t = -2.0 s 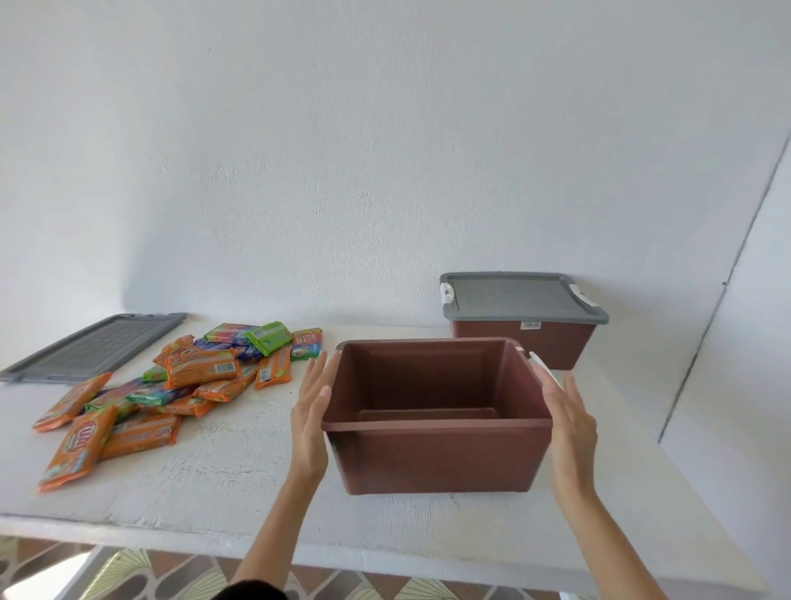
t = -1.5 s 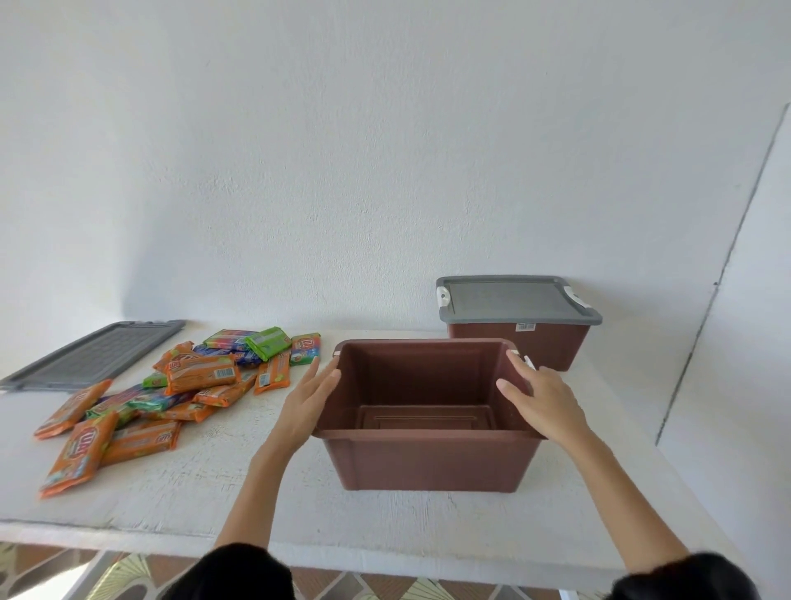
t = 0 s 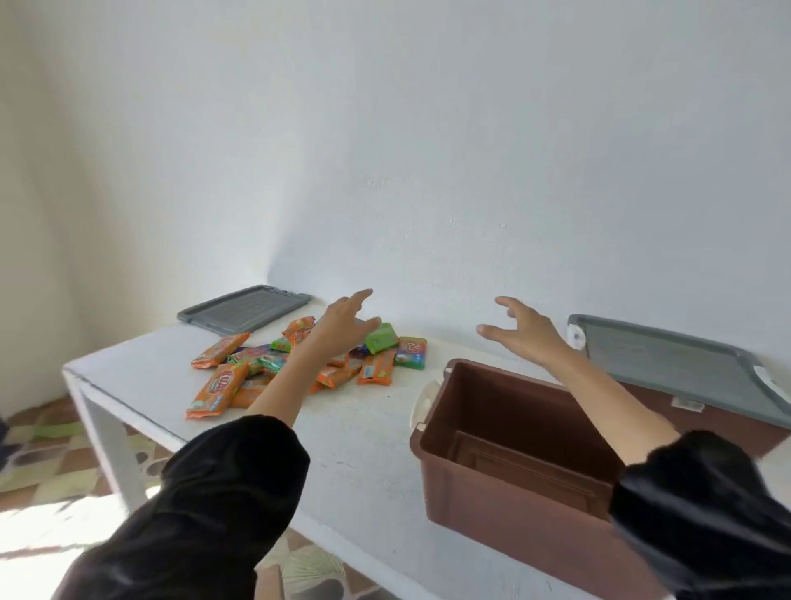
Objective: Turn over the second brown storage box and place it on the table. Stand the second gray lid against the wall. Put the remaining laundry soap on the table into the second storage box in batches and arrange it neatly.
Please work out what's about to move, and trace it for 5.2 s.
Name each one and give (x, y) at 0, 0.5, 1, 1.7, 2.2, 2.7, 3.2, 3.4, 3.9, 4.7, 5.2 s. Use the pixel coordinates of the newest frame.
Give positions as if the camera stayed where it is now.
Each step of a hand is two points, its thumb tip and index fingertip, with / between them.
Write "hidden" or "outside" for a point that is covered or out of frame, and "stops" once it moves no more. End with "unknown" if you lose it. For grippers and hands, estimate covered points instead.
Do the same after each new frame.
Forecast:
gray box lid: (245, 308) (245, 308) (245, 308) (245, 283) (360, 213) (502, 289) (495, 312) (494, 312) (487, 311) stops
orange soap pack: (318, 347) (318, 347) (318, 347) (318, 347) (318, 347) (318, 347) (318, 347) (318, 347) (318, 347) (318, 347) (346, 356)
left hand: (378, 320)/(371, 290) (224, 280)/(226, 270) (212, 303)/(217, 299) (223, 280)/(211, 270) (332, 250)/(317, 206) (471, 333)/(460, 276) (469, 352)/(456, 300) (468, 349)/(456, 299) (410, 303)/(402, 269) (304, 337)/(319, 321) (305, 355)/(319, 334)
right hand: (476, 325)/(495, 297) (274, 275)/(295, 256) (243, 307)/(261, 296) (247, 297)/(270, 280) (362, 256)/(382, 213) (510, 332)/(533, 278) (511, 356)/(524, 305) (509, 359)/(521, 314) (444, 310)/(456, 271) (323, 364)/(337, 338) (353, 376)/(348, 344)

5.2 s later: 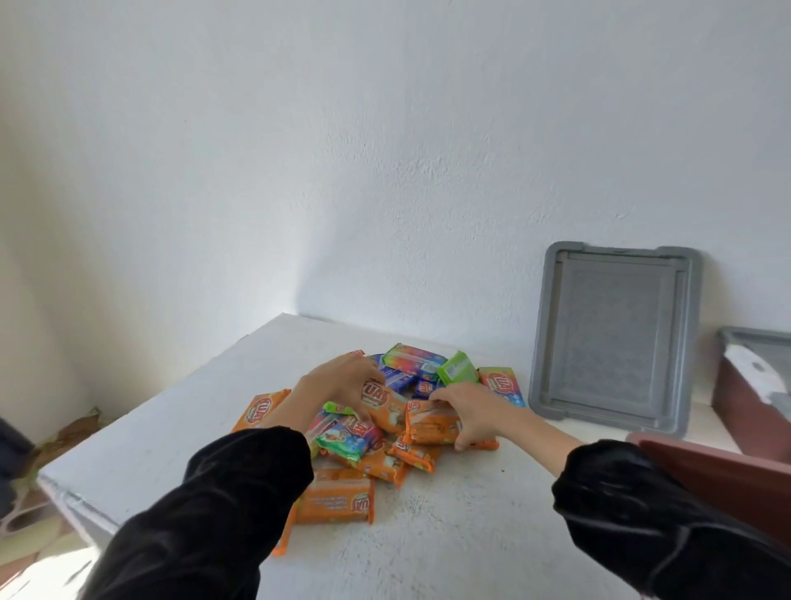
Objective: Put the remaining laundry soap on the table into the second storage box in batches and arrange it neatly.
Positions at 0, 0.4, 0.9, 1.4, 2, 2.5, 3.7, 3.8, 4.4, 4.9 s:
orange soap pack: (378, 402) (493, 371) outside (753, 599) (753, 596) outside stops
orange soap pack: (439, 422) (613, 371) outside outside outside outside stops
orange soap pack: (285, 529) (285, 529) (285, 529) (285, 529) (285, 529) (285, 529) (280, 500) (282, 491) (547, 380) outside
orange soap pack: (414, 453) (414, 453) (414, 453) (414, 453) (414, 453) (414, 453) (411, 451) (404, 439) (659, 395) outside
left hand: (375, 420)/(384, 385) (489, 399)/(480, 356) outside/(751, 492) outside/(725, 534) outside/(770, 553) (705, 423)/(705, 419) (305, 498)/(281, 447) (308, 489)/(288, 441) (542, 406)/(559, 340) (779, 572)/outside
right hand: (450, 448)/(429, 397) (610, 404)/(584, 339) outside outside outside outside/(759, 421) (436, 442)/(370, 431) (430, 442)/(375, 410) (633, 414)/(576, 334) outside

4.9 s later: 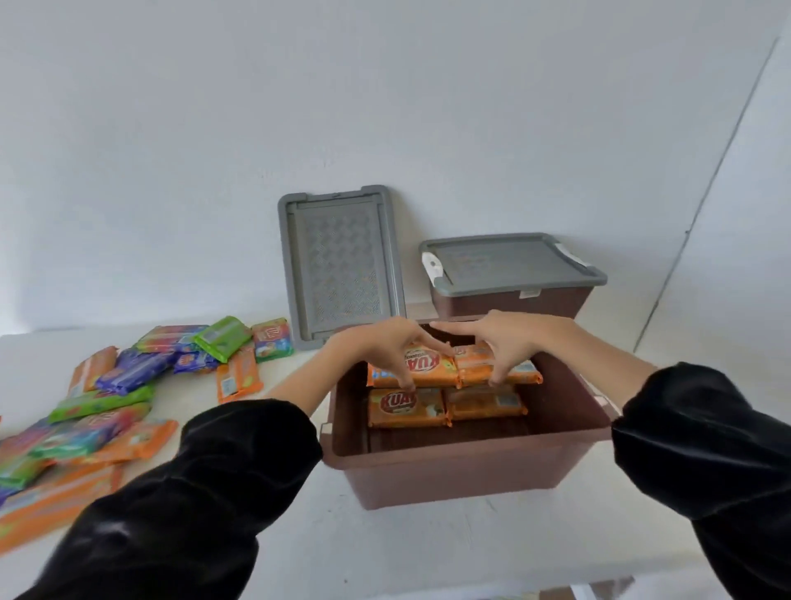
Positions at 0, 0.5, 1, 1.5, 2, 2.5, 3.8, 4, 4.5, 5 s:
orange soap pack: (413, 366) (411, 402) (408, 402) stops
orange soap pack: (497, 365) (487, 393) (488, 392) (484, 399) stops
green soap pack: (222, 338) (222, 338) (222, 338) (222, 338) (222, 336) (216, 337) (190, 349) (190, 339) (334, 304) (413, 385)
orange soap pack: (239, 374) (239, 374) (239, 374) (239, 374) (239, 374) (237, 373) (255, 391) (272, 349) (409, 299) (492, 376)
left hand: (414, 387)/(456, 347) (417, 419)/(445, 380) (428, 410)/(437, 373) (273, 261)/(275, 245) (217, 342)/(214, 320) (213, 351)/(204, 338) (187, 368)/(183, 325) (189, 360)/(185, 313) (343, 320)/(360, 266) (414, 402)/(452, 359)
right hand: (486, 384)/(429, 318) (482, 404)/(451, 365) (456, 385)/(459, 366) (326, 263)/(324, 244) (246, 367)/(255, 356) (238, 383)/(260, 372) (251, 408)/(229, 371) (271, 370)/(244, 330) (405, 323)/(376, 275) (492, 400)/(458, 350)

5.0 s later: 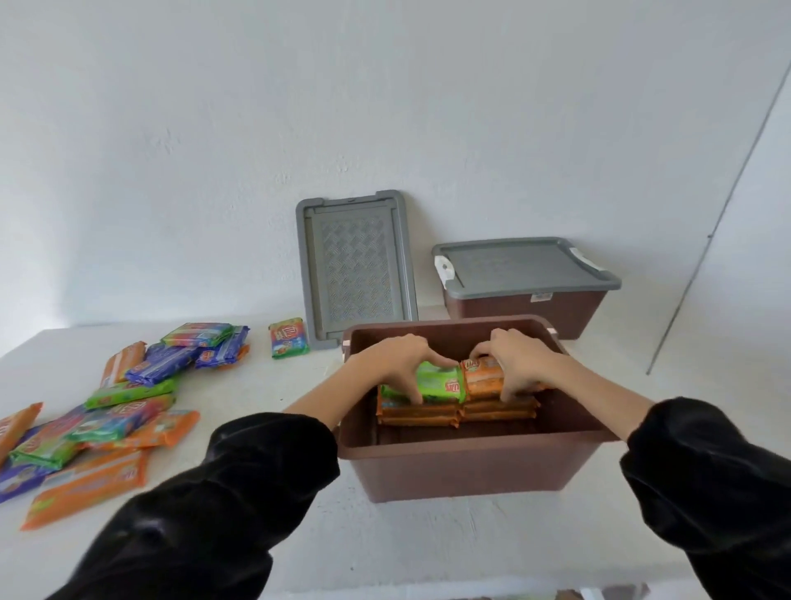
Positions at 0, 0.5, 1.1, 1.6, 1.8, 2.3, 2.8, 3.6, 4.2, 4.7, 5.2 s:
rainbow soap pack: (198, 334) (198, 334) (198, 334) (198, 334) (202, 330) (202, 333) (196, 337) (245, 291) (401, 340) (422, 382) (421, 381)
rainbow soap pack: (288, 338) (288, 338) (288, 338) (288, 338) (290, 339) (285, 357) (286, 360) (329, 290) (482, 332) (496, 373) (496, 374)
left hand: (422, 400)/(461, 360) (418, 406)/(448, 369) (285, 310)/(293, 299) (189, 339)/(198, 326) (231, 333)/(225, 316) (233, 330)/(225, 325) (210, 345)/(204, 334) (249, 307)/(242, 280) (399, 360)/(416, 328) (428, 398)/(450, 364) (423, 403)/(450, 370)
right hand: (499, 402)/(467, 352) (492, 401)/(462, 357) (339, 315)/(333, 288) (259, 334)/(254, 315) (267, 344)/(269, 321) (272, 373)/(253, 339) (266, 365)/(259, 339) (309, 304)/(297, 269) (475, 355)/(434, 312) (493, 396)/(452, 343) (480, 388)/(457, 349)

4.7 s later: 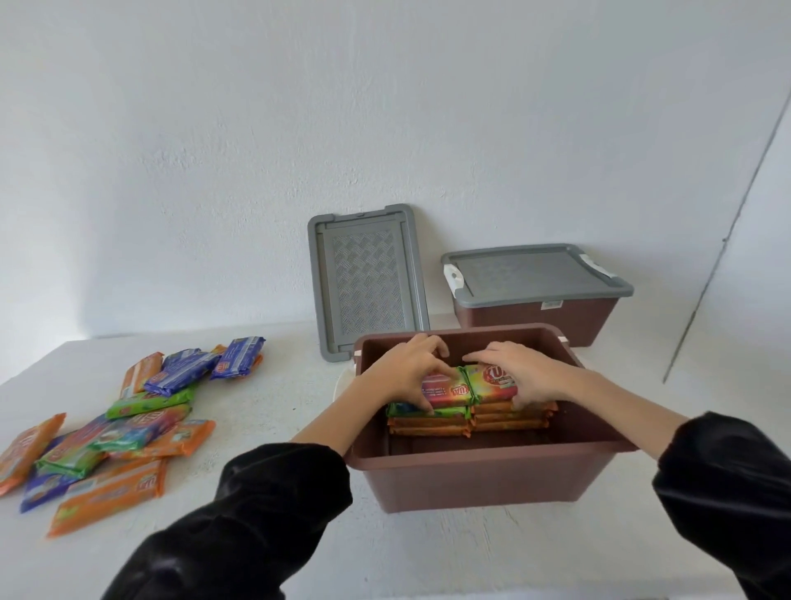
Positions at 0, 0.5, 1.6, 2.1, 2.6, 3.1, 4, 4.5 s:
orange soap pack: (107, 495) (107, 495) (107, 495) (107, 495) (71, 527) (66, 540) (344, 354) (426, 386)
orange soap pack: (176, 439) (176, 439) (176, 439) (155, 447) (208, 450) (217, 454) (444, 324) (514, 368)
left hand: (438, 408)/(461, 373) (434, 413)/(460, 379) (217, 363)/(228, 350) (123, 502)/(121, 465) (113, 532)/(112, 482) (109, 543)/(122, 482) (362, 370)/(379, 324) (437, 403)/(457, 359)
right hand: (504, 405)/(462, 352) (490, 397)/(468, 358) (279, 357)/(264, 331) (140, 469)/(137, 421) (223, 463)/(188, 398) (193, 479)/(215, 433) (436, 349)/(428, 309) (512, 398)/(495, 351)

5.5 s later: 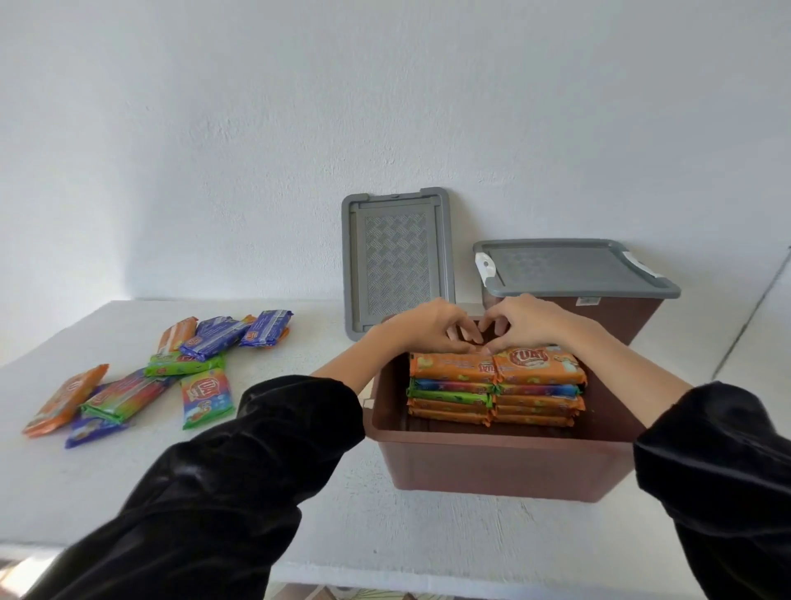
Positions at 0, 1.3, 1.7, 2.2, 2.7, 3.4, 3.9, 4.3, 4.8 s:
orange soap pack: (538, 365) hidden hidden hidden hidden (541, 387) stops
orange soap pack: (65, 400) (73, 393) (75, 394) (221, 271) (424, 313) (460, 446) (459, 448) (456, 439) (429, 392)
rainbow soap pack: (206, 397) (209, 403) (229, 386) (311, 279) (513, 345) (541, 459) (531, 440) (526, 415) (478, 373)
left hand: (476, 350)/(478, 340) (91, 384)/(83, 371) (99, 385)/(80, 371) (236, 284)/(227, 254) (436, 334)/(448, 299) (465, 449)/(489, 419) (457, 453)/(455, 421) (482, 427)/(469, 413) (316, 289)/(316, 280)
right hand: (477, 352)/(475, 327) (177, 418)/(181, 390) (206, 400)/(199, 371) (295, 296)/(272, 260) (510, 378)/(457, 327) (535, 471)/(480, 432) (561, 490)/(523, 449) (494, 414)/(484, 402) (337, 288)/(321, 266)

